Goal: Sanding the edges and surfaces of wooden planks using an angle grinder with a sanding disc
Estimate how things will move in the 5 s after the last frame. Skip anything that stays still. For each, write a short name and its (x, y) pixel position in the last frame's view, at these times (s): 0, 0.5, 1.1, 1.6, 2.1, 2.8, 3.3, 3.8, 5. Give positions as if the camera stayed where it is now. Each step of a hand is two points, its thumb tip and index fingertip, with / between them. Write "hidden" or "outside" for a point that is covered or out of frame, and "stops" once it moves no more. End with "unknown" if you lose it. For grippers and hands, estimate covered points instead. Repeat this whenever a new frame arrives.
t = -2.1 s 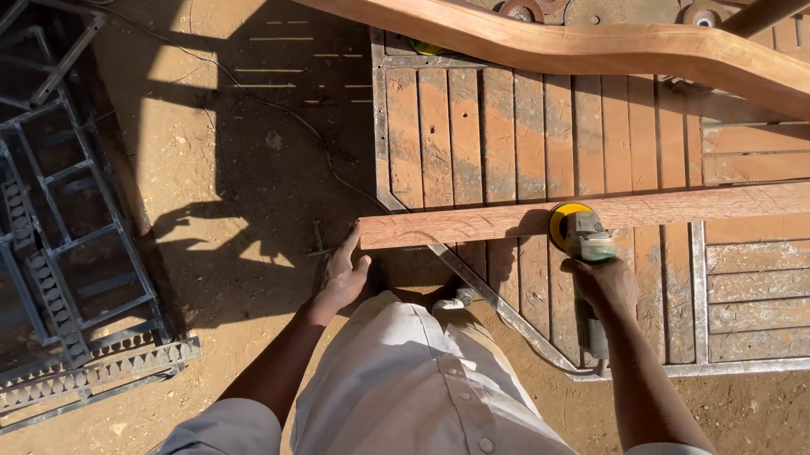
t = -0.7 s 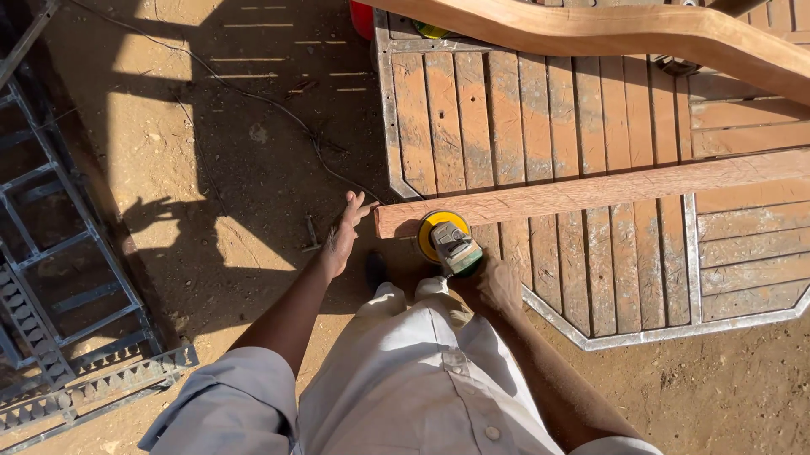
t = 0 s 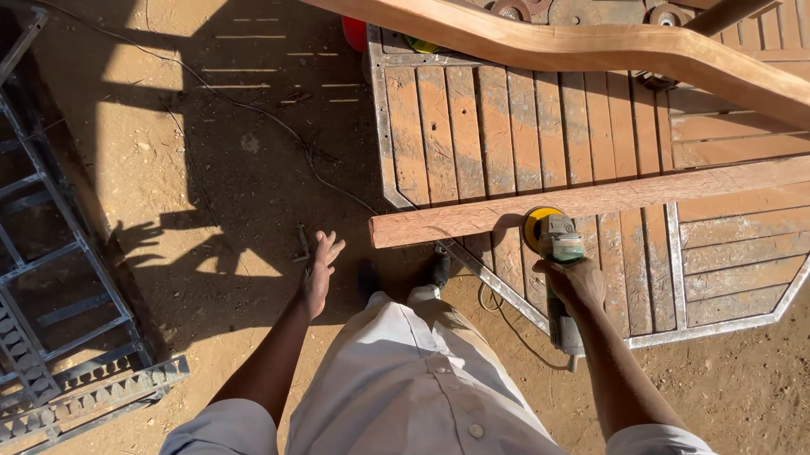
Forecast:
angle grinder with yellow disc: (564, 257) (424, 250) (479, 255) (538, 252) (452, 258) (603, 263) (402, 264) (618, 244) (553, 239)
left hand: (317, 231)/(333, 233) (315, 216)/(330, 219) (337, 216)/(353, 217) (312, 220)/(329, 222) (326, 205)/(341, 205) (319, 216)/(335, 216) (322, 195)/(340, 197) (328, 217)/(353, 219) (316, 205)/(324, 209)
right hand: (532, 266)/(563, 270) (420, 273)/(444, 254) (479, 278)/(490, 266) (503, 265)/(528, 263) (476, 287)/(481, 276) (574, 258)/(600, 276) (426, 280)/(434, 270) (587, 248)/(617, 261) (528, 254)/(547, 255)

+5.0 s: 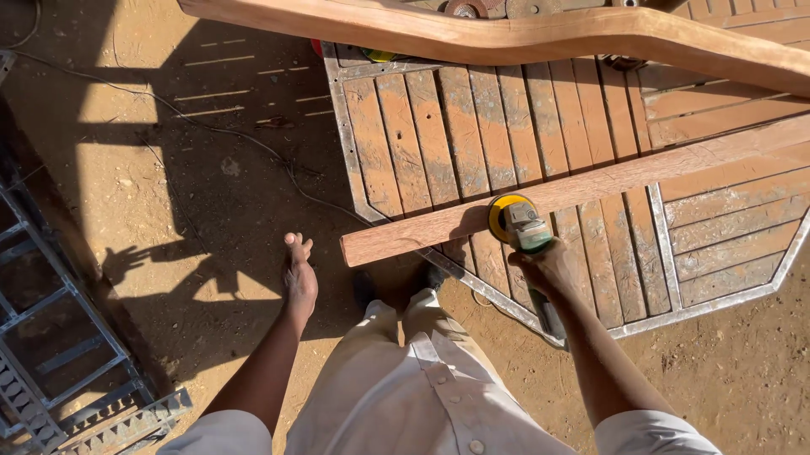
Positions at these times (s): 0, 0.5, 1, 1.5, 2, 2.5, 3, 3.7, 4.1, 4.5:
angle grinder with yellow disc: (533, 240) (526, 226) (542, 232) (629, 213) (547, 230) (424, 262) (491, 267) (529, 266) (525, 312) (544, 325)
long straight wooden plank: (611, 181) (611, 181) (632, 172) (642, 167) (615, 175) (583, 184) (583, 184) (583, 184) (610, 174) (580, 183)
left hand: (286, 234)/(299, 234) (268, 218)/(279, 219) (343, 192)/(341, 198) (337, 189)/(331, 200) (326, 199)/(328, 214) (201, 216)/(238, 226) (220, 213)/(255, 225) (249, 230)/(255, 235) (401, 250)/(429, 222) (334, 269)/(365, 241)
right hand: (508, 258)/(530, 256) (508, 248)/(532, 238) (530, 252)/(551, 247) (604, 227)/(627, 231) (527, 249)/(559, 247) (435, 286)/(445, 274) (470, 283)/(502, 282) (500, 266)/(522, 283) (499, 310)/(514, 331) (515, 320)/(530, 339)

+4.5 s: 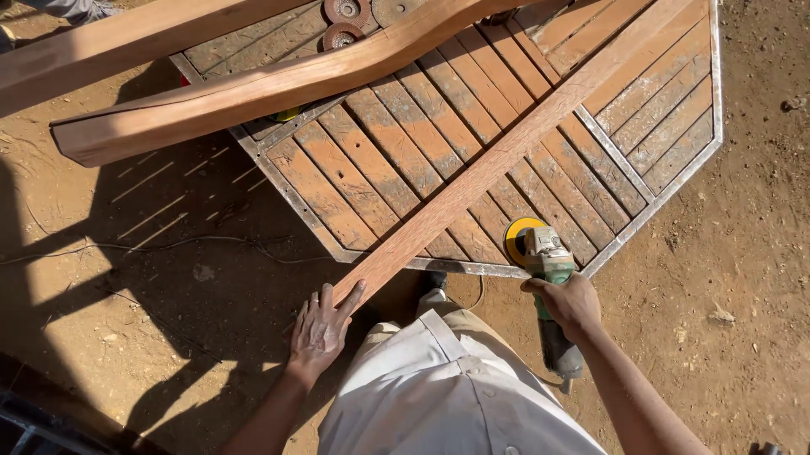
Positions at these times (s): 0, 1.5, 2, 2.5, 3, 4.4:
angle grinder with yellow disc: (552, 276) (615, 135) (459, 214) (633, 109) (505, 172) (654, 104)
left hand: (347, 320)/(362, 282) (391, 283)/(348, 276) (402, 272)/(364, 266) (409, 275)/(367, 268) (435, 252)/(394, 235) (424, 262)/(396, 230)
right hand: (526, 284)/(546, 293) (595, 150)/(613, 151) (488, 211)/(479, 194) (611, 126)/(633, 127) (521, 192)/(521, 165) (635, 118)/(654, 121)

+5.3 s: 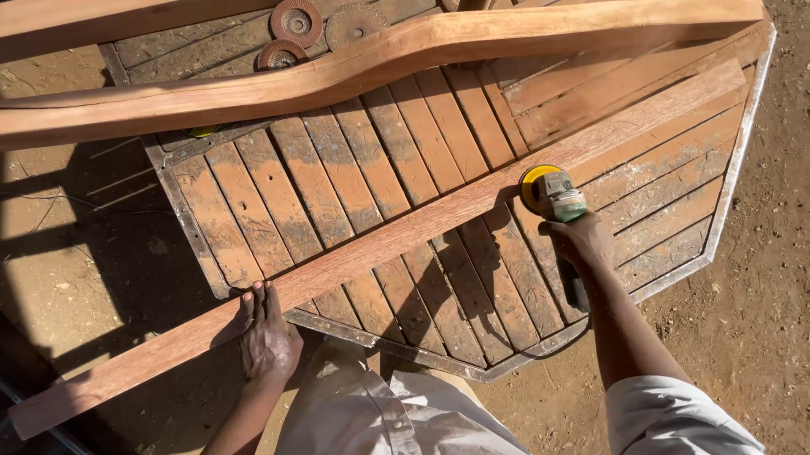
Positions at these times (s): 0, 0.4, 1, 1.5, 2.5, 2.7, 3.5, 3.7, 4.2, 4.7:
angle grinder with yellow disc: (567, 212) (481, 240) (459, 261) (333, 314) (541, 414) (557, 412) (667, 399) (661, 399) (683, 363) (592, 300)
long straight wooden plank: (405, 233) (403, 234) (380, 247) (379, 246) (393, 241) (419, 225) (413, 290) (396, 303) (399, 302) (399, 294)
left hand: (284, 329)/(266, 285) (254, 323)/(233, 281) (180, 372)/(147, 342) (118, 367)/(113, 344) (319, 304)/(309, 261) (398, 263)/(399, 218) (474, 291)/(482, 254) (455, 310)/(463, 265) (427, 317)/(410, 287) (419, 306)/(393, 280)
right hand: (540, 229)/(568, 224) (460, 265)/(494, 248) (432, 282)/(465, 286) (326, 345)/(357, 320) (510, 414)/(535, 422) (526, 420)/(548, 419) (639, 408)/(652, 402) (632, 409)/(650, 400) (652, 363)/(678, 373) (581, 324)/(603, 314)

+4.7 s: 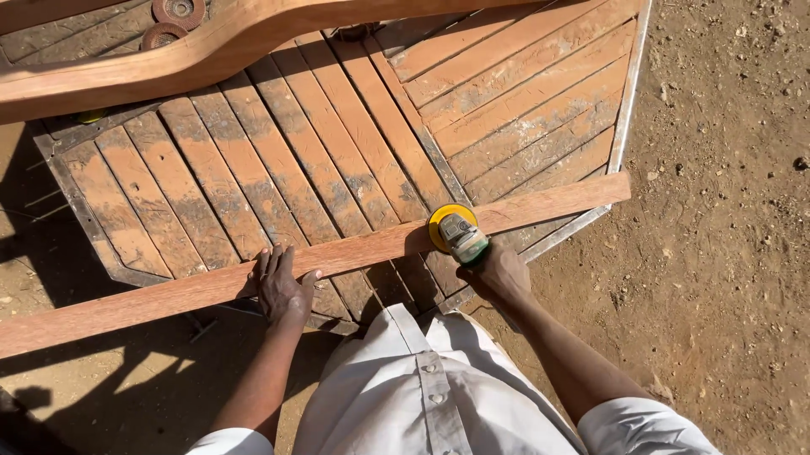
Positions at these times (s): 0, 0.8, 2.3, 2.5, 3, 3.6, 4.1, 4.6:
angle grinder with yellow disc: (470, 246) (666, 230) (603, 223) (473, 249) (609, 236) (552, 237) (579, 222) (597, 224)
left hand: (320, 274)/(292, 250) (308, 280)/(285, 254) stops
right hand: (459, 270)/(484, 260) (641, 229)/(669, 251) (578, 243)/(603, 240) (491, 270)/(490, 253) (591, 250)/(605, 250) (544, 257)/(564, 239) (564, 241)/(581, 241) (570, 239)/(598, 241)

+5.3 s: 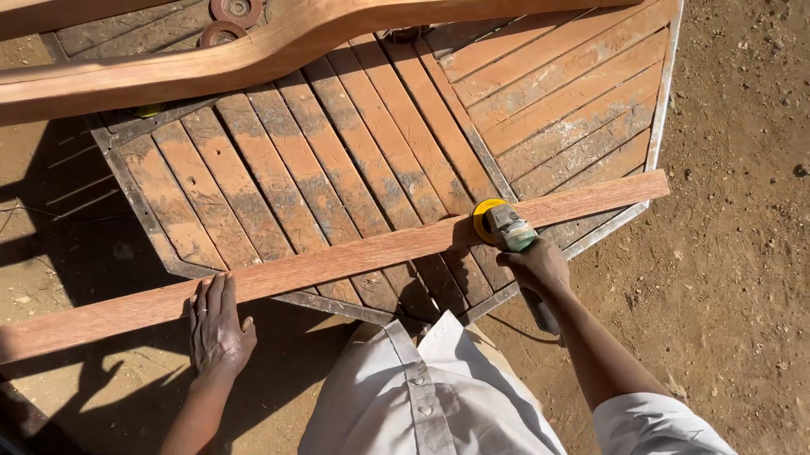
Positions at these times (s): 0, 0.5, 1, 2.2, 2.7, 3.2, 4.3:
angle grinder with yellow disc: (518, 239) (611, 320) (584, 319) (511, 212) (637, 187) (566, 206) (679, 172)
long straight wooden plank: (323, 265) (327, 265) (325, 237) (338, 230) (367, 225) (365, 226) (361, 231)
left hand: (248, 323)/(229, 276) (288, 300)/(280, 264) (316, 261)/(308, 228) (339, 281)/(329, 233) (423, 259)/(412, 209) (397, 255)/(396, 213) (368, 251)/(353, 216)
right hand: (497, 260)/(521, 258) (582, 320)/(609, 337) (558, 324)/(581, 335) (498, 233)/(522, 222) (614, 201)/(639, 202) (566, 226)/(580, 216) (659, 187)/(676, 193)

